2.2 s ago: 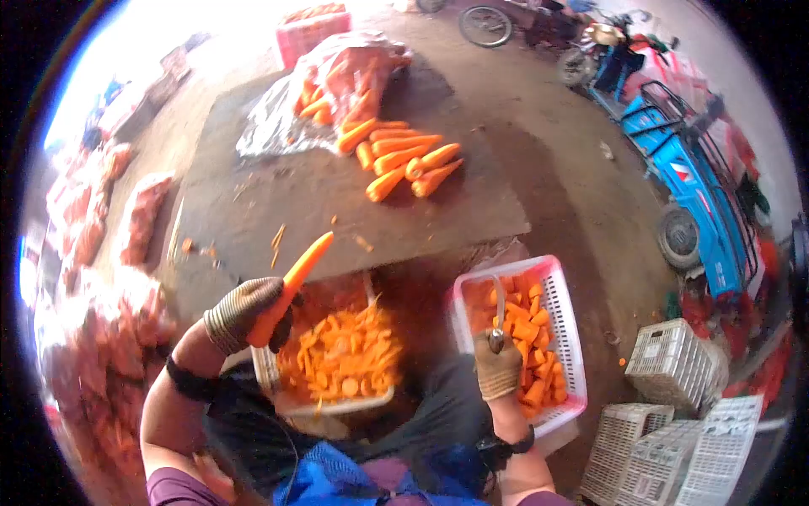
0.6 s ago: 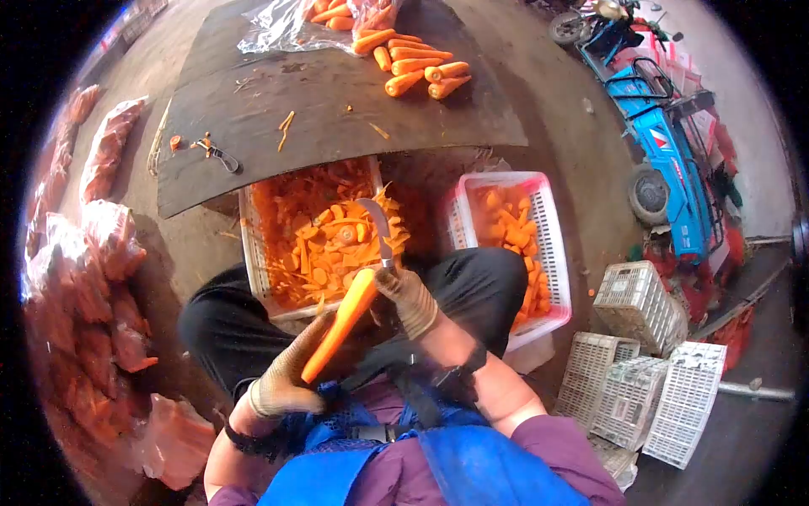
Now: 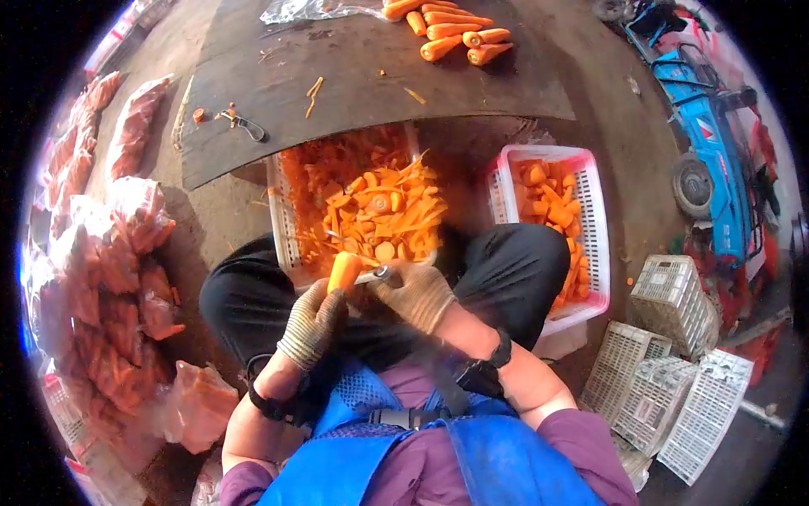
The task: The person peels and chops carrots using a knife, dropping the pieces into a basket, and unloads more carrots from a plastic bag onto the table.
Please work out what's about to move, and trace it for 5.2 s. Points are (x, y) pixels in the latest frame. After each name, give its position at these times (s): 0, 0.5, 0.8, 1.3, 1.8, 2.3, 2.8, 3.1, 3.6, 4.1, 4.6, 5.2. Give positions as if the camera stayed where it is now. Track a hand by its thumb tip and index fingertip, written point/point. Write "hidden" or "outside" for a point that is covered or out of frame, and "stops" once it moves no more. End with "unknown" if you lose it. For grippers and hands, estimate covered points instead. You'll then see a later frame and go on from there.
curved knife: (368, 276) (359, 267) (354, 272) (382, 249) (437, 229) (577, 249) (593, 248) (584, 301) (596, 252) (587, 231) (604, 222) (367, 291)
carrot: (340, 281) (341, 275) (335, 283) (327, 274) (403, 204) (607, 246) (609, 267) hidden hidden hidden hidden hidden
carrot: (402, 8) (402, 8) (402, 8) (402, 8) (402, 8) (402, 8) (402, 8) (402, 8) (402, 8) (401, 11) (348, 96) (325, 313)
left hand: (343, 290)/(348, 285) (344, 282)/(349, 284) (332, 291)/(343, 294) (335, 287)/(339, 270) (394, 231)/(387, 244) (589, 257)/(571, 247) (609, 280)/(598, 278) (599, 230)/(602, 219) (410, 38)/(402, 41) (397, 15)/(387, 11) (344, 74)/(366, 91) (340, 312)/(341, 299)
right hand: (370, 283)/(382, 271) (372, 281)/(383, 272) (368, 278)/(375, 274) (388, 266)/(394, 271) (435, 253)/(439, 258) (558, 281)/(554, 281) (569, 293)/(560, 296) (573, 302)/(564, 305) (579, 253)/(573, 260) (566, 242)/(564, 248) (578, 228)/(574, 241) (382, 305)/(390, 295)

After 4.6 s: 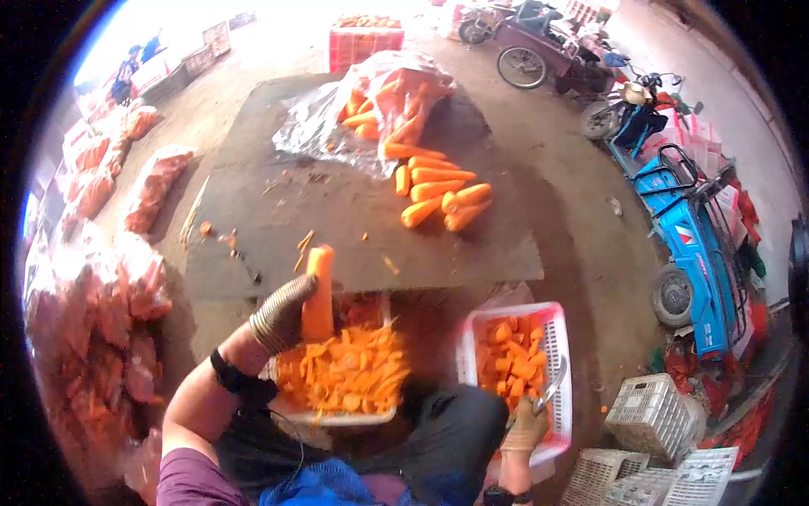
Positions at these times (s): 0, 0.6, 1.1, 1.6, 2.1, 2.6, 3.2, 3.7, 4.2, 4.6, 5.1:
curved knife: (551, 388) (324, 446) (317, 438) (352, 407) (360, 398) (330, 408) (326, 419) (322, 423) (328, 415) (350, 399) (454, 416)
carrot: (319, 293) (289, 457) (285, 454) (264, 491) (325, 436) (305, 423) (305, 420) (303, 435) (289, 434) (305, 416) (418, 384)
left hand: (314, 280)/(334, 287) (300, 461)/(302, 449) (296, 457)/(297, 448) (251, 498)/(281, 480) (319, 453)/(313, 433) (312, 433)/(309, 424) (311, 428)/(310, 428) (305, 447)/(310, 439) (308, 461)/(301, 431) (305, 422)/(308, 409) (412, 399)/(409, 406)
right hand: (524, 396)/(519, 408) (335, 459)/(342, 452) (319, 448)/(323, 438) (354, 423)/(359, 424) (345, 423)/(346, 425) (336, 428)/(342, 427) (329, 430)/(335, 424) (333, 427)/(339, 424) (346, 428)/(348, 429) (353, 418)/(357, 420) (447, 437)/(443, 436)

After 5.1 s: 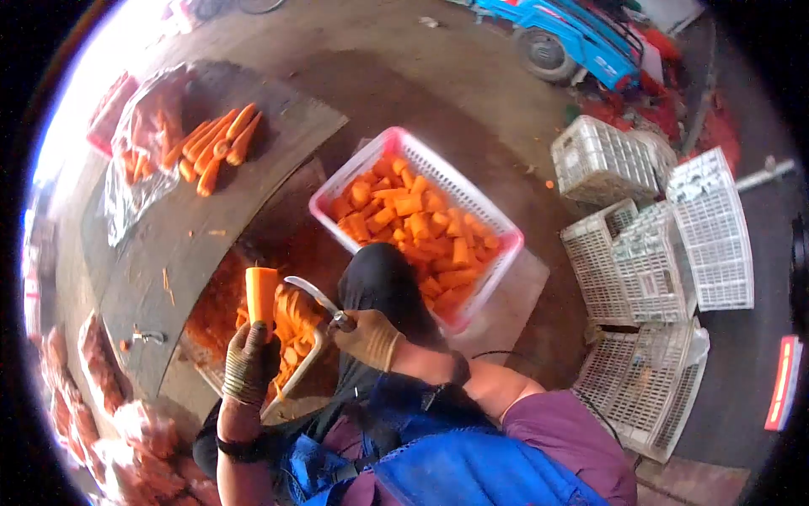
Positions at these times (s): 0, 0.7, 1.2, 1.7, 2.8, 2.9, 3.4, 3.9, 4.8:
curved knife: (324, 302) (419, 248) (400, 208) (356, 202) (269, 378) (265, 388) (265, 384) (274, 376) (254, 372)
carrot: (262, 304) (385, 170) hidden hidden hidden hidden hidden hidden hidden
carrot: (209, 177) (209, 177) (209, 177) (205, 178) (255, 413) (254, 416) (250, 408) (215, 440) (250, 407)
left hand: (258, 320)/(270, 328) (338, 177)/(337, 181) (210, 221)/(208, 223) (208, 181)/(204, 198) (256, 420)/(256, 411) (255, 421)/(257, 412) (252, 418)/(253, 408) (213, 448)/(208, 421) (257, 413)/(254, 404)
right hand: (331, 327)/(337, 328) (403, 283)/(408, 283) (378, 241)/(381, 254) (343, 225)/(350, 226) (280, 394)/(285, 381) (279, 401)/(281, 389) (274, 394)/(280, 384) (284, 390)/(294, 384) (267, 389)/(276, 383)

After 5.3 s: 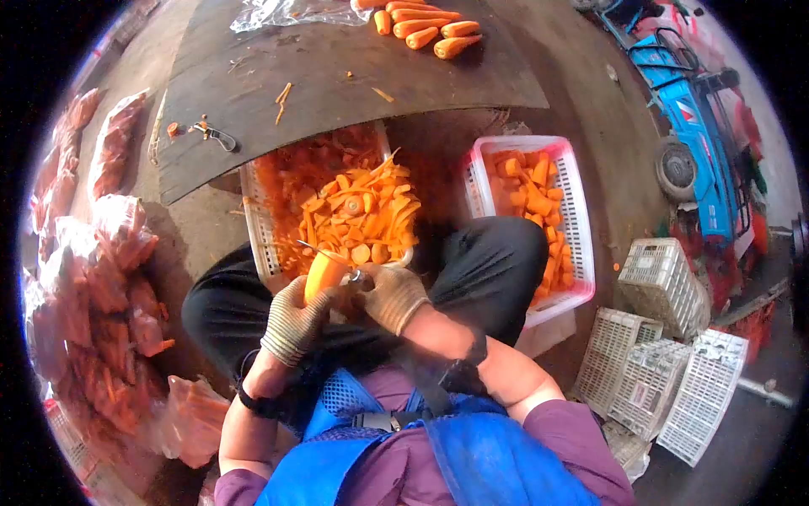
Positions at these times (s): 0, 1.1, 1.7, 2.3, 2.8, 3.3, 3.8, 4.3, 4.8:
curved knife: (344, 266) (354, 251) (499, 227) (563, 259) (543, 245) (590, 295) (602, 254) (590, 208) (587, 209)
carrot: (324, 278) (319, 270) (470, 193) (584, 254) (585, 278) (577, 285) hidden hidden hidden
carrot: (456, 46) (456, 46) (456, 46) (456, 46) (456, 46) (456, 46) (456, 46) (463, 43) (364, 123)
left hand: (333, 288)/(330, 284) (324, 287)/(325, 281) (464, 212)/(456, 217) (576, 268)/(560, 259) (577, 291)/(570, 274) (572, 299)/(574, 274) (463, 142)/(457, 132) (457, 42)/(448, 40) (370, 124)/(377, 136)
right hand: (351, 288)/(356, 277) (363, 265)/(369, 275) (493, 261)/(486, 263) (554, 278)/(547, 283) (534, 276)/(530, 273) (564, 313)/(560, 311) (575, 259)/(566, 258) (563, 218)/(551, 211) (551, 208)/(542, 222)

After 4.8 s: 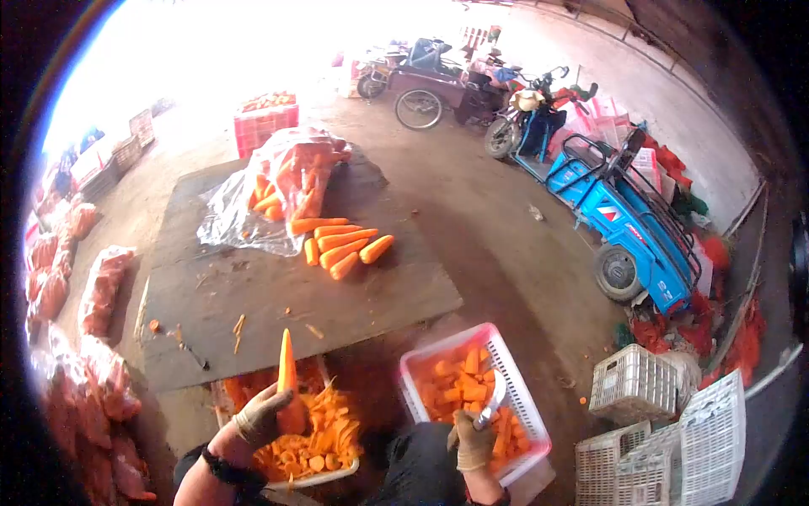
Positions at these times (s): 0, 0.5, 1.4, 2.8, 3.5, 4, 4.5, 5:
curved knife: (493, 402) (320, 477) (302, 462) (294, 466) (297, 486) (312, 478) (313, 454) (425, 429)
carrot: (288, 382) (273, 500) (252, 497) (268, 481) (278, 494) (260, 504) (283, 461) (452, 443)
left hand: (288, 389)/(299, 390) outside/(277, 505) (248, 500)/(245, 484) (275, 492)/(275, 484) (271, 497)/outside outside (285, 475)/(288, 479) (442, 469)/(420, 466)
right hand: (459, 413)/(454, 425) (322, 493)/(331, 489) (302, 492)/(307, 493) (305, 482)/(304, 471) (302, 483)/(303, 479) (318, 477)/(324, 481) (320, 466)/(327, 465) (425, 467)/(423, 461)

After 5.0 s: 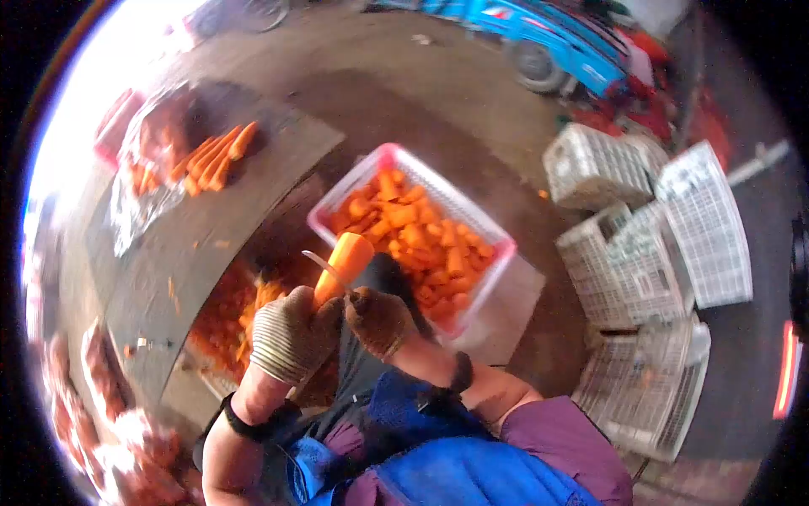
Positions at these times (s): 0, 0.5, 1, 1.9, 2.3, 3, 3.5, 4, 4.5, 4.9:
curved knife: (334, 272) (418, 291) (446, 261) (412, 223) (311, 305) (242, 381) (248, 398) (264, 404) (287, 387) (280, 356)
carrot: (340, 271) (444, 244) hidden hidden hidden hidden hidden hidden hidden hidden
carrot: (219, 175) (219, 175) (219, 175) (202, 236) (246, 384) (256, 427) (246, 420) (249, 417) (234, 430) (247, 394)
left hand: (335, 304)/(316, 312) (450, 256)/(433, 267) (256, 217)/(252, 215) (207, 243)/(207, 230) (253, 398)/(244, 368) (261, 442)/(248, 421) (261, 429)/(254, 414) (259, 425)/(261, 414) (248, 439)/(245, 417) (247, 399)/(251, 393)
right hand: (354, 314)/(352, 309) (415, 301)/(422, 307) (427, 285)/(430, 292) (392, 247)/(395, 253) (300, 333)/(307, 329) (252, 413)/(269, 407) (260, 417)/(267, 403) (269, 410)/(270, 399) (299, 390)/(310, 388) (288, 373)/(303, 371)

